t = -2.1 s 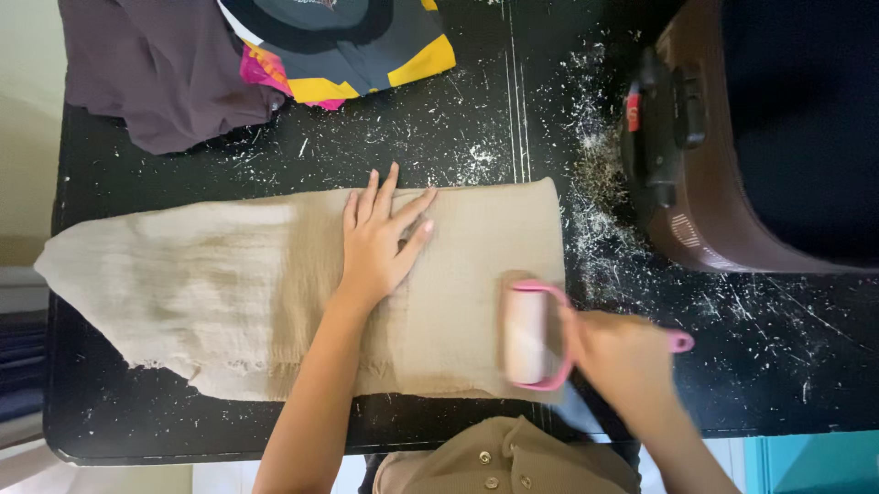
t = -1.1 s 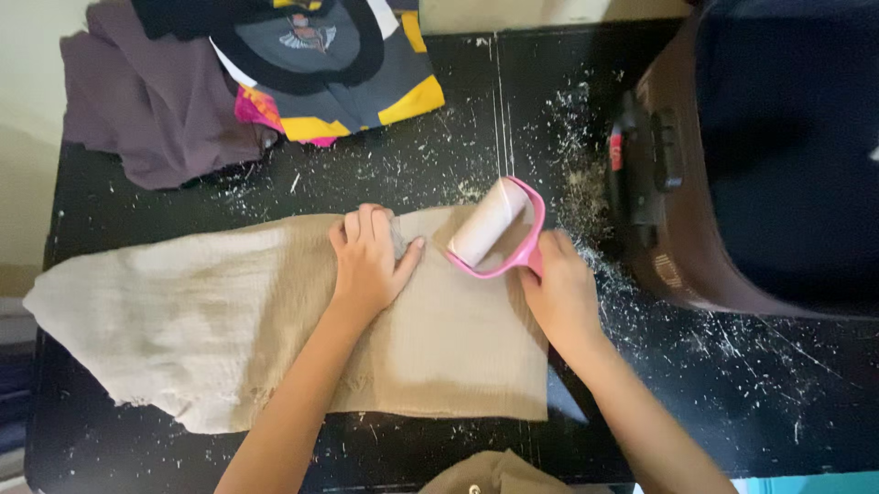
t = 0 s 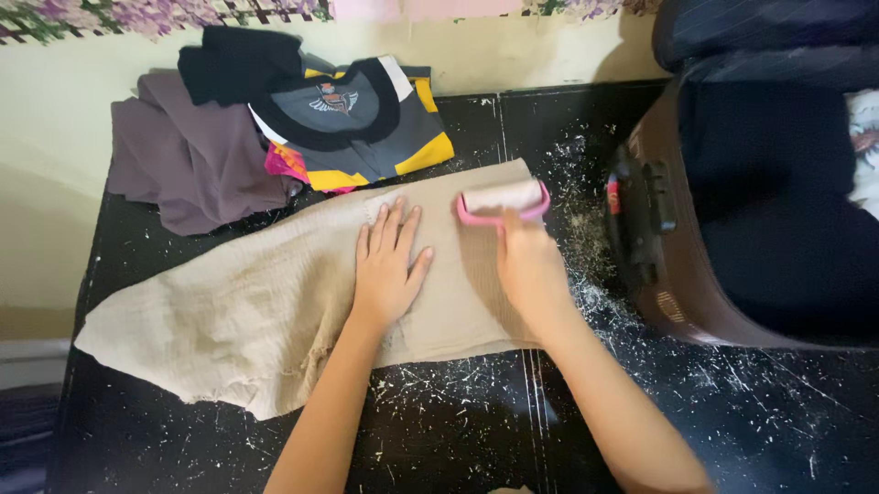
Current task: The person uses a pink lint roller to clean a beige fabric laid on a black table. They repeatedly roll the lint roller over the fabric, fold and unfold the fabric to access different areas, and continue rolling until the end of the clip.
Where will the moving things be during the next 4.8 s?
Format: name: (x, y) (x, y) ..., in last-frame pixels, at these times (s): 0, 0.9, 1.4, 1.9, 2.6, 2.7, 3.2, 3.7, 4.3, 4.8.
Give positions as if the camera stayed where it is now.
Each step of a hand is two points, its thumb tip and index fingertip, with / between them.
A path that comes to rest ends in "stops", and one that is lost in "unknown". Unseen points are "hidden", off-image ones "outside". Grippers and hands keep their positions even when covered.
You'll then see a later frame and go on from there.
pink lint roller: (503, 204) (473, 197) (469, 246) (467, 271) (481, 308) (518, 324) (427, 327) (506, 322) (445, 207) (469, 260)
left hand: (430, 252)/(416, 209) (415, 242)/(405, 204) (409, 239)/(407, 202) (405, 240)/(406, 204) (405, 241)/(404, 205) (406, 241)/(405, 206) (404, 239)/(405, 206) (409, 240)/(404, 203) (404, 238)/(397, 202) (406, 243)/(413, 207)
right hand: (504, 231)/(508, 215) (474, 222)/(480, 225) (472, 267)/(446, 266) (474, 304)/(481, 317) (497, 340)/(492, 316) (546, 339)/(539, 285) (440, 326)/(466, 328) (537, 366)/(520, 313) (455, 251)/(457, 212) (471, 288)/(477, 278)

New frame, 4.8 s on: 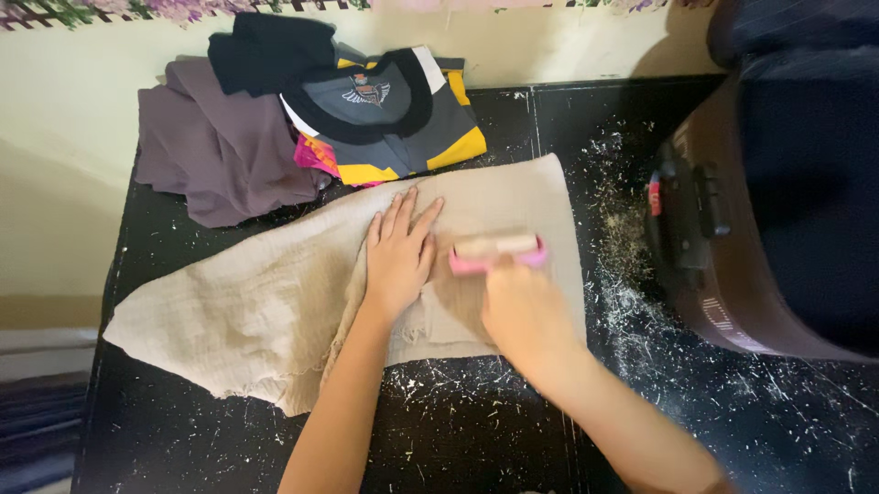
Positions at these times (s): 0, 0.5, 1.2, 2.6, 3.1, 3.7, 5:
pink lint roller: (497, 255) (528, 278) (545, 225) (533, 172) (537, 268) (513, 252) (532, 307)
left hand: (431, 237)/(439, 200) (432, 241)/(443, 204) (447, 244)/(440, 203) (446, 244)/(440, 203) (446, 243)/(440, 204) (443, 243)/(439, 203) (428, 240)/(432, 202)
right hand: (499, 284)/(505, 274) (540, 310)/(551, 317) (557, 256)/(564, 239) (527, 193)/(541, 194) (549, 290)/(559, 302) (524, 285)/(510, 282) (554, 313)/(581, 320)

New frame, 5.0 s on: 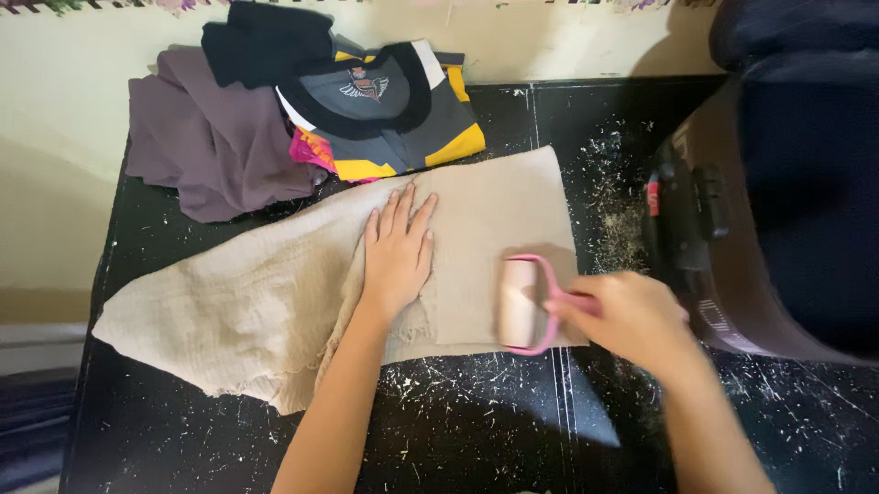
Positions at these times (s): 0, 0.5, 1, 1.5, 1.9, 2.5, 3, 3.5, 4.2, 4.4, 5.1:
pink lint roller: (530, 305) (546, 307) (439, 301) (574, 316) (445, 289) (550, 312) (478, 201) (520, 304) (538, 225) (556, 289) (549, 241)
left hand: (427, 237)/(431, 198) (428, 234)/(432, 198) (417, 239)/(431, 203) (442, 243)/(428, 200) (414, 224)/(427, 200) (438, 238)/(427, 195) (433, 239)/(428, 195) (450, 247)/(429, 193) (468, 290)/(429, 194) stops
right hand: (552, 310)/(577, 318) (566, 312)/(586, 322) (456, 303)/(483, 311) (597, 315)/(622, 328) (457, 289)/(480, 296) (577, 343)/(588, 283) (480, 234)/(486, 203) (534, 348)/(531, 315) (542, 255)/(550, 241) (567, 312)/(576, 314) (555, 278)/(565, 270)

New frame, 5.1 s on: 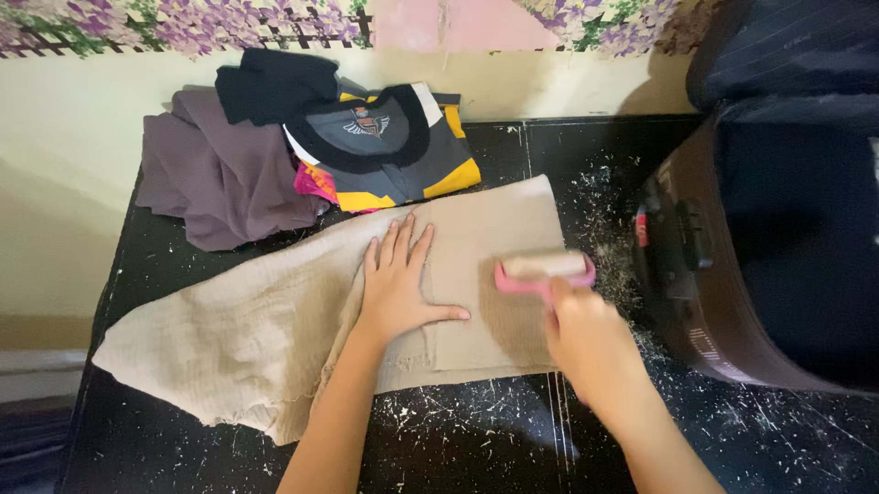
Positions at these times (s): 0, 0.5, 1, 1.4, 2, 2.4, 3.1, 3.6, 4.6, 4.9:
pink lint roller: (544, 273) (515, 196) (524, 307) (485, 204) (488, 254) (472, 237) (473, 240) (537, 362) (525, 349) (471, 289)
left hand: (467, 320)/(427, 225) (465, 319)/(426, 225) (466, 313)/(426, 224) (465, 312)/(426, 225) (463, 319)/(426, 222) (465, 319)/(418, 222) (422, 268)/(422, 228) (445, 278)/(421, 226) (434, 269)/(422, 228) (431, 268)/(423, 227)
right hand: (551, 309)/(560, 301) (517, 225)/(527, 220) (530, 331)/(535, 338) (485, 224)/(491, 227) (493, 282)/(462, 272) (476, 267)/(478, 252) (474, 282)/(480, 248) (571, 385)/(575, 334) (559, 384)/(566, 323) (492, 343)/(497, 291)

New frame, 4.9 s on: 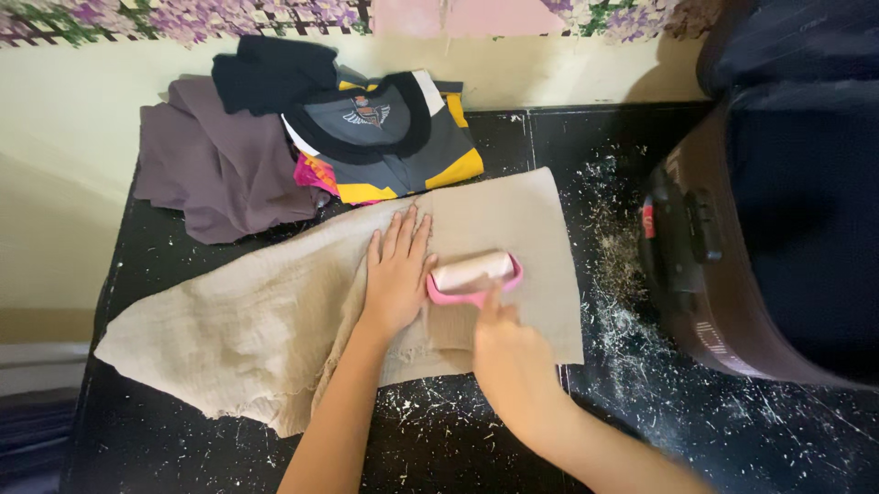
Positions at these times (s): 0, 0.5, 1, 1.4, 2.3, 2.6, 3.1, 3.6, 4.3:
pink lint roller: (474, 279) (501, 315) (482, 188) (530, 308) (556, 286) (547, 231) (544, 235) (521, 181) (496, 223)
left hand: (434, 258)/(426, 217) (433, 256)/(427, 216) (429, 259)/(424, 217) (444, 263)/(426, 214) (462, 285)/(424, 215) (462, 284)/(425, 213) (448, 265)/(426, 215) (436, 259)/(425, 216) (434, 259)/(425, 217)
right hand: (495, 333)/(501, 281) (524, 370)/(515, 307) (487, 230)/(492, 184) (549, 357)/(542, 300) (569, 323)/(573, 291) (551, 269)/(563, 234) (554, 273)/(561, 245) (522, 205)/(527, 190) (495, 239)/(503, 234)

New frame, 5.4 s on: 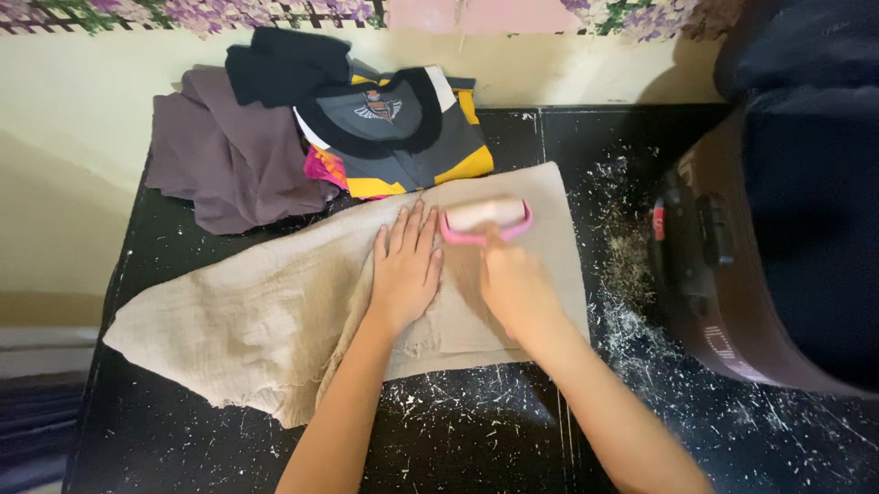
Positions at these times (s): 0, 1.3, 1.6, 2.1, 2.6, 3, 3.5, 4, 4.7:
pink lint roller: (486, 222) (580, 336) (468, 315) (564, 345) (519, 293) (497, 196) (566, 313) (552, 151) (599, 157)
left hand: (436, 254)/(432, 211) (437, 256)/(430, 212) (436, 255)/(430, 212) (437, 255)/(429, 212) (456, 266)/(429, 210) stops
right hand: (487, 252)/(487, 226) (601, 338)/(621, 346) (487, 323)/(504, 325) (587, 354)/(605, 365) (546, 359)/(543, 300) (500, 241)/(513, 200) (578, 352)/(588, 315) (557, 177)/(565, 157) (536, 263)/(567, 231)

